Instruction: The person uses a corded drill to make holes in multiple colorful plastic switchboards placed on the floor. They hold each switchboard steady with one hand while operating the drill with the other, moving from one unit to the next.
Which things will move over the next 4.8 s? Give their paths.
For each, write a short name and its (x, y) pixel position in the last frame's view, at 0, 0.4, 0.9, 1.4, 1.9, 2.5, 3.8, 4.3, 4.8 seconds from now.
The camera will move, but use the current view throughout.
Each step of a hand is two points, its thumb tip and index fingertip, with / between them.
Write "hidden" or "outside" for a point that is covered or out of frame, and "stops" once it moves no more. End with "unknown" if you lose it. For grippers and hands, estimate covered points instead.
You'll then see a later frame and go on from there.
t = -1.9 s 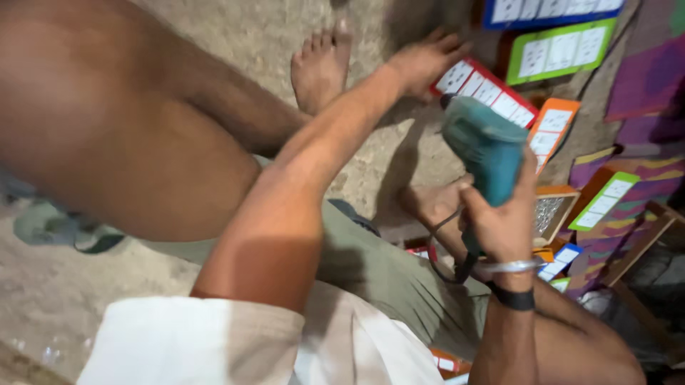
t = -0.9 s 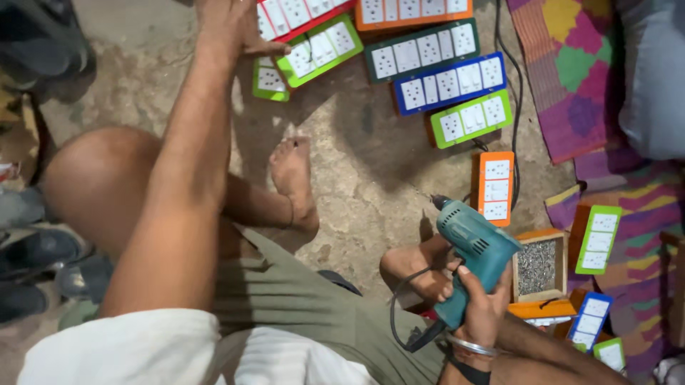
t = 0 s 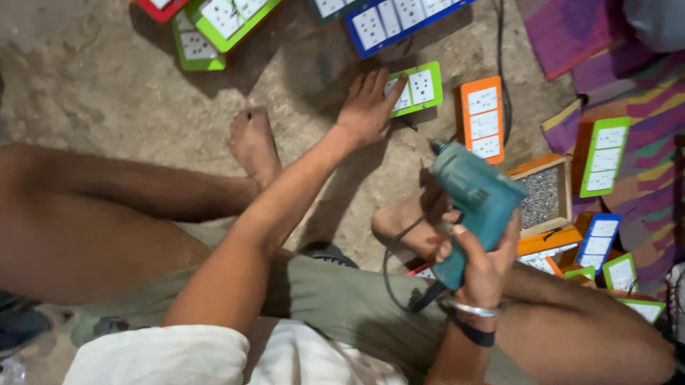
teal corded drill: (476, 198) (455, 184) (452, 176) (450, 169) (448, 152) (442, 130) (437, 124) (420, 144) (412, 126)
lime green switchboard: (407, 91) (394, 113) (393, 112) (392, 109) (394, 107) (393, 116) stops
left hand: (388, 120)/(402, 77) (380, 137)/(394, 97) (386, 135)/(394, 96) (385, 136)/(395, 95) (379, 141)/(395, 99) (385, 143)/(396, 99) (380, 141)/(396, 94) (383, 128)/(381, 85) (383, 135)/(379, 86)
right hand: (454, 226)/(497, 187) (440, 220)/(476, 174) (438, 212)/(467, 170) (436, 208)/(471, 162) (438, 189)/(465, 149) (432, 165)/(464, 114) (428, 154)/(460, 103) (413, 179)/(439, 135) (407, 165)/(431, 110)

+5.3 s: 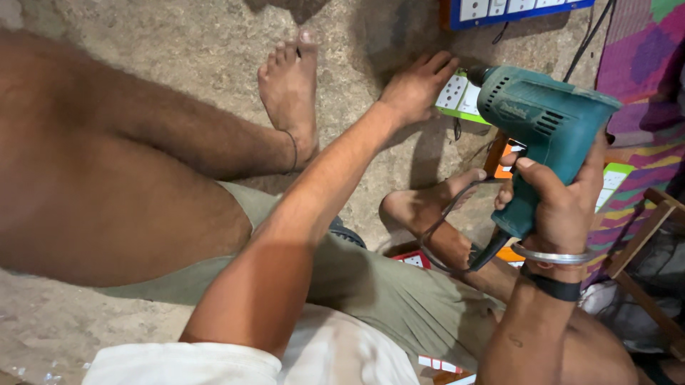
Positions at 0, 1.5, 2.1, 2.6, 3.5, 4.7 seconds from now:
teal corded drill: (544, 120) (549, 110) (531, 115) (555, 126) (558, 118) (524, 117)
right hand: (522, 163)/(568, 113) (531, 160)/(572, 113) (520, 140)/(586, 92) (536, 169)/(581, 116) (539, 165)/(585, 109) (506, 142)/(536, 101)

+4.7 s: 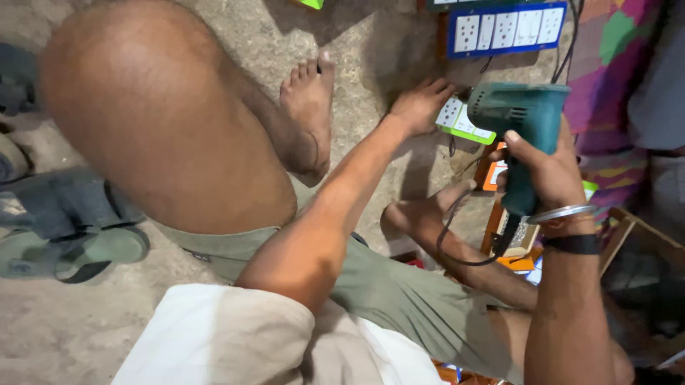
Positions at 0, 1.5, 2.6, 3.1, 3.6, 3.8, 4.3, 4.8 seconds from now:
teal corded drill: (521, 120) (512, 177) (498, 157) (522, 225) (526, 215) (528, 218) (539, 213) (538, 197)
lime green switchboard: (467, 120) (473, 114) (470, 111) (503, 33) hidden hidden hidden hidden
long blue switchboard: (506, 30) (506, 30) (506, 30) (506, 30) (506, 30) (528, 30) (444, 105) (444, 105)
left hand: (435, 124)/(457, 85) (436, 129)/(455, 82) (435, 121)/(454, 85) (457, 68)/(450, 14) unknown
right hand: (507, 140)/(530, 109) (495, 210)/(507, 185) (484, 195)/(506, 160) (500, 250)/(515, 232) (503, 238)/(522, 219) (504, 239)/(524, 220) (516, 239)/(539, 217) (520, 225)/(534, 201)

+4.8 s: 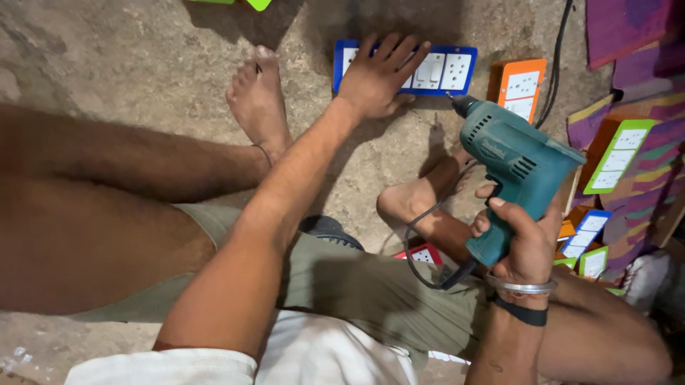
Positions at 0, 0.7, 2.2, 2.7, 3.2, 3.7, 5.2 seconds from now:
teal corded drill: (519, 163) (526, 150) (540, 101) (534, 95) (537, 134) (465, 74) (454, 58)
long blue switchboard: (405, 70) (406, 72) (400, 73) (397, 73) (435, 59) (424, 57) (396, 62)
left hand: (408, 102)/(427, 44) (410, 104)/(426, 45) (404, 109)/(424, 54) (404, 110)/(424, 55) (410, 102)/(426, 31) (392, 87)/(392, 31) (395, 88)/(396, 30)
right hand: (497, 202)/(518, 168) (506, 193)/(532, 155) (522, 150)/(550, 108) (517, 146)/(540, 98) (511, 182)/(537, 140) (457, 130)/(465, 85) (453, 118)/(468, 55)

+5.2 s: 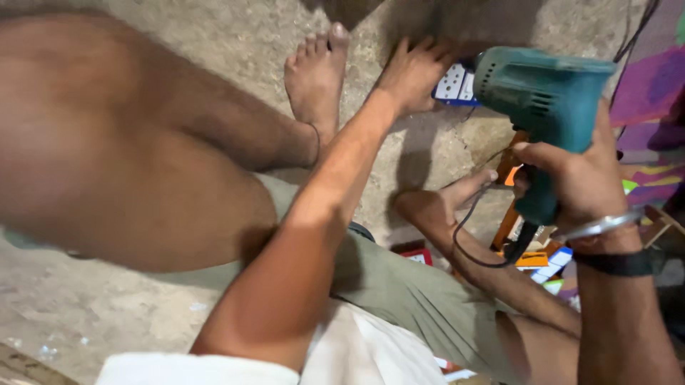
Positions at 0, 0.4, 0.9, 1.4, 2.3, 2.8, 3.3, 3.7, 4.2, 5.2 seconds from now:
teal corded drill: (543, 102) (532, 172) (524, 164) (533, 150) (515, 136) (541, 230) (544, 218) (558, 223) (560, 209) (557, 190)
long blue switchboard: (466, 84) (502, 85) (498, 82) (499, 75) (506, 75) outside outside hidden hidden hidden
long dark green switchboard: hidden hidden hidden hidden hidden outside outside (576, 31) (499, 101) (485, 106)
left hand: (437, 105)/(457, 52) (444, 93)/(468, 34) (447, 93)/(465, 34) (447, 90)/(467, 31) (441, 79)/(477, 21) outside unknown
right hand: (525, 154)/(553, 102) (504, 216)/(520, 184) (503, 206)/(513, 175) (512, 194)/(537, 153) (501, 178)/(530, 141) (519, 252)/(520, 238) (522, 242)/(537, 223) (530, 247)/(552, 226) (533, 239)/(560, 213) (539, 214)/(557, 188)

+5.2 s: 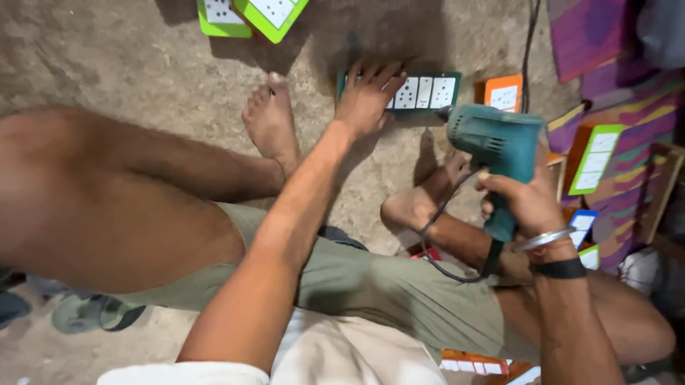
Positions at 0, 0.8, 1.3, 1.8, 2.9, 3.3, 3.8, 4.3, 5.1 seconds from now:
teal corded drill: (498, 144) (519, 94) (513, 92) (519, 91) (505, 113) (470, 82) (457, 79) (448, 76) (451, 70)
long dark green switchboard: (400, 92) (394, 89) (392, 87) (394, 85) (413, 84) (398, 82) (390, 83) stops
left hand: (388, 108)/(406, 70) (387, 113)/(402, 71) (388, 112)/(404, 70) (388, 112)/(405, 70) (383, 104)/(406, 53) (384, 102)/(390, 56) stops
right hand: (488, 172)/(500, 143) (508, 135)/(522, 100) (503, 132)/(520, 92) (508, 133)/(525, 91) (496, 153)/(509, 114) (465, 132)/(478, 85) (456, 125)/(464, 79) (452, 124)/(459, 79) (454, 116)/(459, 70)

